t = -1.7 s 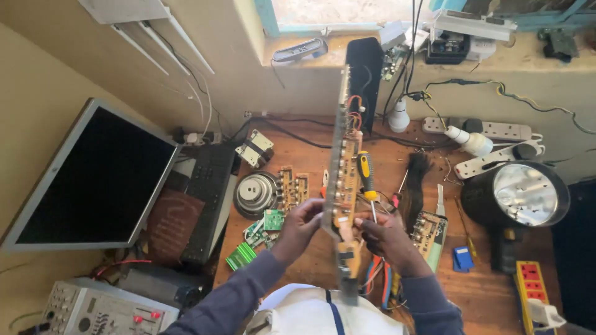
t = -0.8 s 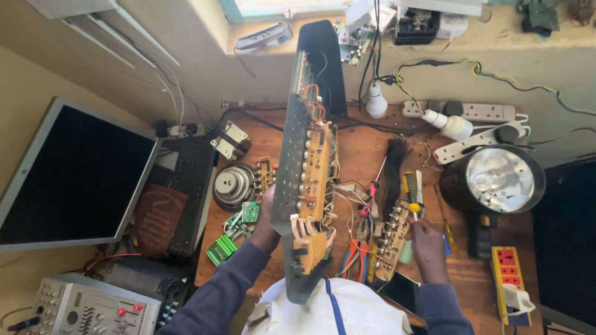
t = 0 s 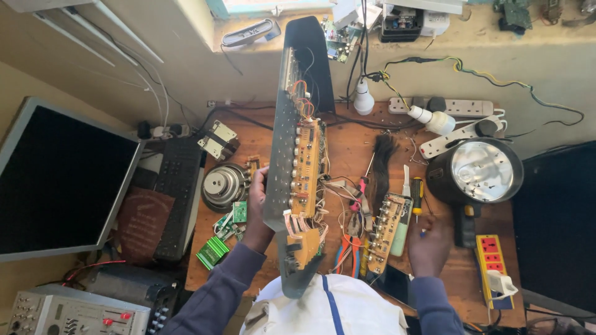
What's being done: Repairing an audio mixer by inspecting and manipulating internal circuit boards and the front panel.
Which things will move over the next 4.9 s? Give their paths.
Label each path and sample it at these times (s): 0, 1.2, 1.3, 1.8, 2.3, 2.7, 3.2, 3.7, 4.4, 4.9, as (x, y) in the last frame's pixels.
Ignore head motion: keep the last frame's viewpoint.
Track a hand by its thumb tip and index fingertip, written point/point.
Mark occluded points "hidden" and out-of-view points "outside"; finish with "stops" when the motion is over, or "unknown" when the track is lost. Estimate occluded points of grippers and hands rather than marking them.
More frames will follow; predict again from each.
dark grey audio mixer panel: (296, 163) (262, 166) (256, 165) (269, 161) (289, 165) (292, 172) (272, 180) (264, 168) (287, 174) (282, 172)
long tan circuit board with potentiometers: (386, 234) (360, 181) (350, 185) (314, 214) (324, 225) (342, 193) (291, 163) (300, 142) (327, 152) (319, 153)
left hand: (284, 180)/(279, 171) (233, 203)/(233, 161) (227, 206)/(225, 165) (232, 206)/(229, 166) (262, 210)/(259, 166) (280, 203)/(276, 159) (247, 191)/(277, 172) (271, 214)/(273, 198) (267, 253)/(272, 219) (270, 245)/(273, 212)
right hand: (419, 222)/(422, 221) (369, 182)/(361, 167) (361, 186)/(352, 173) (320, 228)/(308, 205) (325, 231)/(303, 209) (322, 173)/(327, 165) (265, 177)/(290, 151) (281, 164)/(292, 148) (313, 173)/(330, 181) (305, 171)/(321, 181)

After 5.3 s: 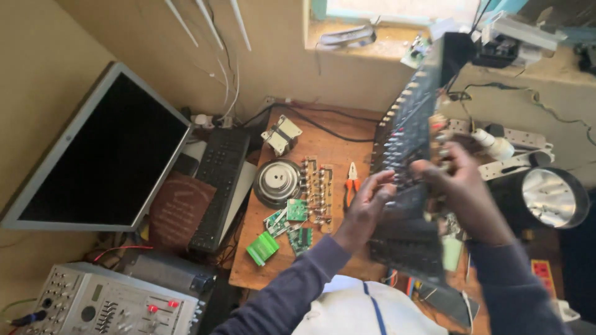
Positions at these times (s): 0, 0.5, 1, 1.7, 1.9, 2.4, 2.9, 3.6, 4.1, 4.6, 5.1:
dark grey audio mixer panel: (413, 163) (438, 152) (454, 156) (452, 154) (452, 153) (456, 152) (450, 162) (454, 157) (449, 157) (457, 156) (442, 159)
long tan circuit board with potentiometers: (438, 154) (454, 160) (474, 129) (478, 130) (476, 129) (470, 133) (445, 172) (421, 170) (423, 168) (428, 164) (424, 167)
left hand: (390, 188)/(393, 172) (423, 164)/(410, 138) (462, 190)/(462, 183) (462, 188)/(458, 184) (465, 191)/(459, 185) (468, 190)/(456, 187) (439, 180)/(422, 146) (451, 179)/(434, 151) (446, 178)/(430, 149) (463, 173)/(434, 148) (437, 177)/(422, 150)
right hand: (416, 165)/(423, 157) (472, 146)/(459, 131) (491, 112)/(487, 92) (496, 111)/(493, 91) (496, 111)/(494, 92) (483, 139)/(475, 114) (455, 174)/(450, 158) (428, 171)/(427, 157) stops

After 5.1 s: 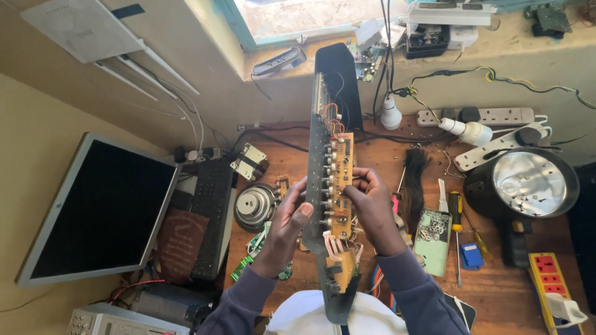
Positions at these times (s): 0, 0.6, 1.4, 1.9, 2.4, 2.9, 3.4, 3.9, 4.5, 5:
dark grey audio mixer panel: (322, 184) (310, 183) (314, 185) (310, 189) (311, 189) (309, 190) (309, 193) (308, 194) (308, 194) (313, 192)
left hand: (305, 207)/(311, 176) (292, 170)/(318, 152) (310, 172)/(317, 148) (309, 169)/(313, 144) (307, 174)/(313, 150) (306, 179)/(315, 154) (309, 179)/(315, 154) (310, 180)/(317, 156) (307, 178)/(314, 155) (312, 178)/(313, 130)
right hand: (341, 186)/(346, 171) (330, 188)/(339, 177) (316, 160)/(330, 167) (305, 163)/(323, 165) (333, 152)/(342, 169) (326, 150)/(331, 162) (315, 152)/(332, 168) (305, 155)/(324, 166) (314, 145)/(328, 162) (347, 151)/(340, 158)

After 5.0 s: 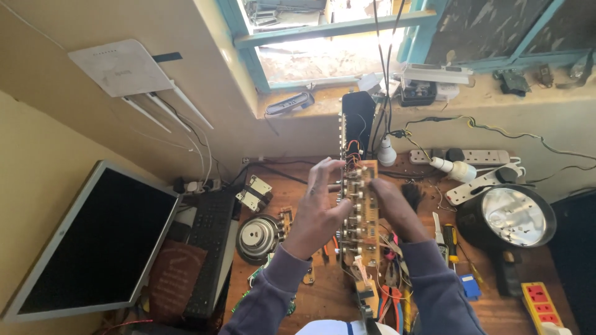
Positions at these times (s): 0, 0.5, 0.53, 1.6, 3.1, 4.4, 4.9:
long tan circuit board with potentiometers: (367, 214) (378, 211) (378, 211) (378, 207) (362, 219) (361, 207) (354, 211)
left hand: (346, 204)/(346, 163) (366, 177)/(366, 183) (365, 177)/(367, 183) (366, 176)/(368, 183) (350, 226)/(339, 200) (352, 246)/(343, 197) (333, 225)/(334, 199)
right hand: (365, 182)/(356, 189) (376, 179)/(362, 170) (377, 179)/(362, 170) (379, 177)/(366, 167) (365, 198)/(366, 207) (371, 185)/(362, 199) (365, 191)/(357, 203)

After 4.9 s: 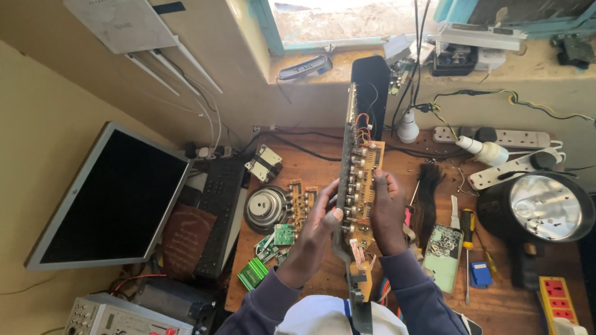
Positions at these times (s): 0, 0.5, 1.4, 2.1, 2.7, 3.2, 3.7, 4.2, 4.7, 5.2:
dark grey audio mixer panel: (349, 190) (348, 190) (353, 191) (358, 195) (353, 194) (358, 196) (363, 198) (366, 197) (368, 197) (377, 196)
long tan circuit board with potentiometers: (365, 192) (364, 190) (359, 195) (364, 195) (361, 196) (366, 197) (376, 197) (379, 196) (383, 200) (394, 208)
left hand: (340, 211)/(344, 179) (340, 210)/(347, 179) (344, 199)/(341, 170) (357, 190)/(353, 165) (349, 184)/(351, 153) (361, 187)/(358, 153) (370, 189)/(365, 155) (371, 184)/(362, 150) (372, 182)/(365, 149) (377, 184)/(394, 157)
right hand: (379, 172)/(370, 184) (378, 167)/(368, 181) (371, 174)/(363, 182) (361, 162)/(361, 177) (356, 160)/(363, 179) (352, 160)/(362, 169) (357, 154)/(363, 165) (374, 152)/(369, 160) (372, 147)/(371, 161) (388, 166)/(383, 164)

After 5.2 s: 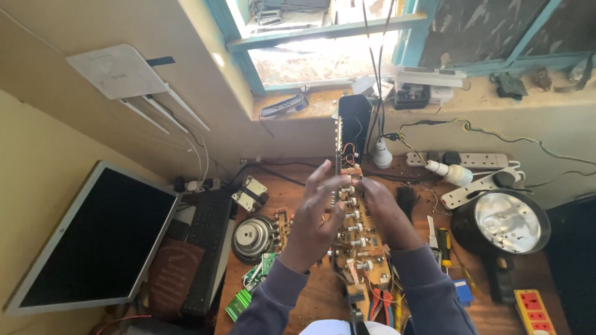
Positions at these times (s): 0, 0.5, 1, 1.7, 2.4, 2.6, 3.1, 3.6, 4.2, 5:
long tan circuit board with potentiometers: (363, 228) (362, 228) (363, 227) (344, 214) stops
left hand: (339, 205)/(351, 182) (338, 204)/(346, 190) (338, 205)/(328, 174) (326, 201)/(327, 180) stops
right hand: (355, 190)/(352, 189) (356, 179)/(352, 179) (360, 178)/(360, 189) (345, 178)/(342, 185) (340, 182)/(341, 191) (341, 179)/(340, 188) (339, 177)/(344, 186) (339, 178)/(339, 189) (328, 196)/(333, 189) (332, 194)/(340, 184)

